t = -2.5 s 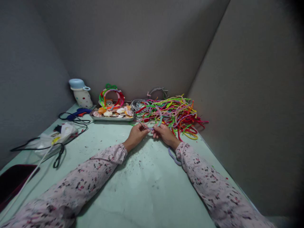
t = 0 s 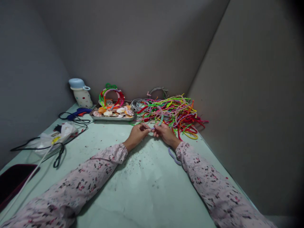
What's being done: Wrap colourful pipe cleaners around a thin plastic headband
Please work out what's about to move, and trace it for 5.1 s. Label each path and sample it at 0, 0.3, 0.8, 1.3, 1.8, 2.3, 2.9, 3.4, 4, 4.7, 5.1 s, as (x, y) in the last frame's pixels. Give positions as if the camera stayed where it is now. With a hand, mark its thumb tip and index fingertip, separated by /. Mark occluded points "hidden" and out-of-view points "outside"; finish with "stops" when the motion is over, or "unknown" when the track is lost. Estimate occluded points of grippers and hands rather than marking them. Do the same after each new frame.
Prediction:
partly wrapped thin headband: (158, 108) (160, 110) (154, 110) (153, 116) (152, 117) (153, 117) (153, 118) (153, 115) (153, 118) stops
left hand: (152, 130)/(149, 129) (150, 128)/(148, 130) (147, 128)/(148, 132) (147, 128)/(147, 133) (146, 128)/(146, 133) (147, 129)/(147, 133) (147, 129)/(146, 133) (146, 126)/(146, 131) (147, 128)/(146, 132) stops

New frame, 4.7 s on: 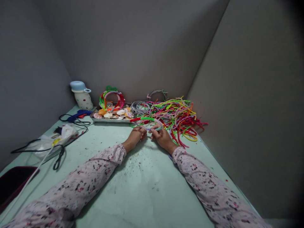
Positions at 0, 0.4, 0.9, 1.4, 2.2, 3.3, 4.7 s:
partly wrapped thin headband: (152, 119) (152, 121) (152, 120) (152, 121) (154, 125) (157, 109) (154, 108)
right hand: (152, 130)/(151, 132) (152, 130)/(151, 133) (152, 130)/(151, 133) (151, 130)/(151, 131) (153, 127)/(154, 130) (158, 123)/(158, 127) (153, 128)/(153, 129)

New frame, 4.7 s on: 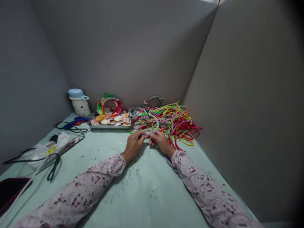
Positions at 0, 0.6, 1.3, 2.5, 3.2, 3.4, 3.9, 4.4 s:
partly wrapped thin headband: (151, 115) (147, 120) (147, 121) (145, 122) (145, 124) (144, 124) (145, 125) (143, 128)
left hand: (146, 136)/(147, 136) (134, 127)/(134, 128) (140, 130)/(139, 134) (137, 127)/(137, 133) (137, 128)/(139, 133) (138, 128)/(139, 134) (139, 131)/(140, 135) (138, 129)/(139, 131)
right hand: (150, 134)/(150, 135) (155, 134)/(154, 134) (158, 131)/(156, 131) (157, 131)/(155, 128) (155, 132)/(153, 130) (154, 132)/(152, 131) (154, 132)/(151, 131) (152, 134)/(149, 133)

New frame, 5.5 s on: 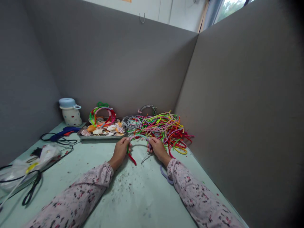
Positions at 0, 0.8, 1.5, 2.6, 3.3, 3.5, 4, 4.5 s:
partly wrapped thin headband: (139, 136) (139, 142) stops
green pipe cleaner: hidden hidden (162, 121) (164, 109) (164, 109) (164, 109) (167, 109) (153, 120)
left hand: (131, 139)/(132, 142) (125, 136)/(128, 139) (128, 137)/(130, 141) (130, 139)/(131, 144) (130, 138)/(131, 144) (131, 139)/(132, 144) (132, 138)/(132, 139) (137, 137)/(136, 136)
right hand: (149, 139)/(147, 142) (157, 133)/(156, 136) (172, 118)/(171, 119) (174, 109)/(172, 111) (178, 104)/(176, 105) (178, 103)/(176, 104) (179, 100)/(177, 102) (173, 105)/(173, 107)

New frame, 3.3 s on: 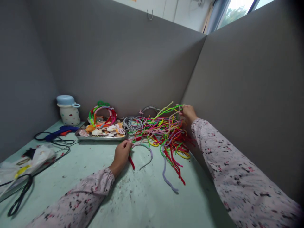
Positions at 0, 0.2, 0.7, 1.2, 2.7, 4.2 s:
green pipe cleaner: (168, 111) (168, 111) (172, 111) (157, 123) (138, 108) (149, 160)
left hand: (132, 141)/(133, 147) (133, 142)/(134, 147) (135, 141)/(134, 142) (140, 140)/(139, 139) (139, 100)/(142, 103) (159, 125)/(157, 131)
right hand: (182, 107)/(180, 107) (183, 105)/(181, 106) (184, 103)/(182, 105) (178, 107)/(177, 110) (168, 115)/(167, 115) (176, 115)/(175, 118)

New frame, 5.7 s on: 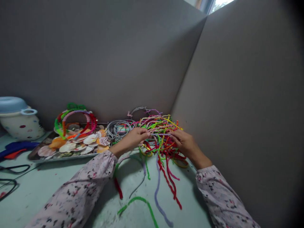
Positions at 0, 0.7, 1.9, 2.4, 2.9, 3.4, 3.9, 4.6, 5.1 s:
lilac pipe cleaner: (159, 134) (155, 132) (153, 122) (115, 92) (116, 93) (129, 109) (133, 112) (144, 126) (150, 115)
pale pink pipe cleaner: hidden hidden (152, 115) (141, 118) (147, 112) (146, 115) (147, 124) hidden hidden
magenta pipe cleaner: hidden (153, 112) (152, 112) (142, 115) (142, 109) (128, 117) (129, 117) (144, 128) (150, 116)
left hand: (152, 135)/(149, 140) (140, 132)/(133, 136) (131, 118)/(130, 123) (137, 114)/(140, 119) (127, 113)/(128, 119) (136, 125)/(136, 127) (137, 125)/(130, 132) (133, 123)/(127, 131) (138, 116)/(139, 119)
right hand: (170, 136)/(166, 136) (177, 137)/(172, 137) (158, 113)/(156, 113) (146, 116)/(143, 114) (157, 107)/(153, 106) (160, 106)/(158, 105) (163, 117)/(160, 109) (156, 132)/(156, 137) (161, 115)/(159, 116)

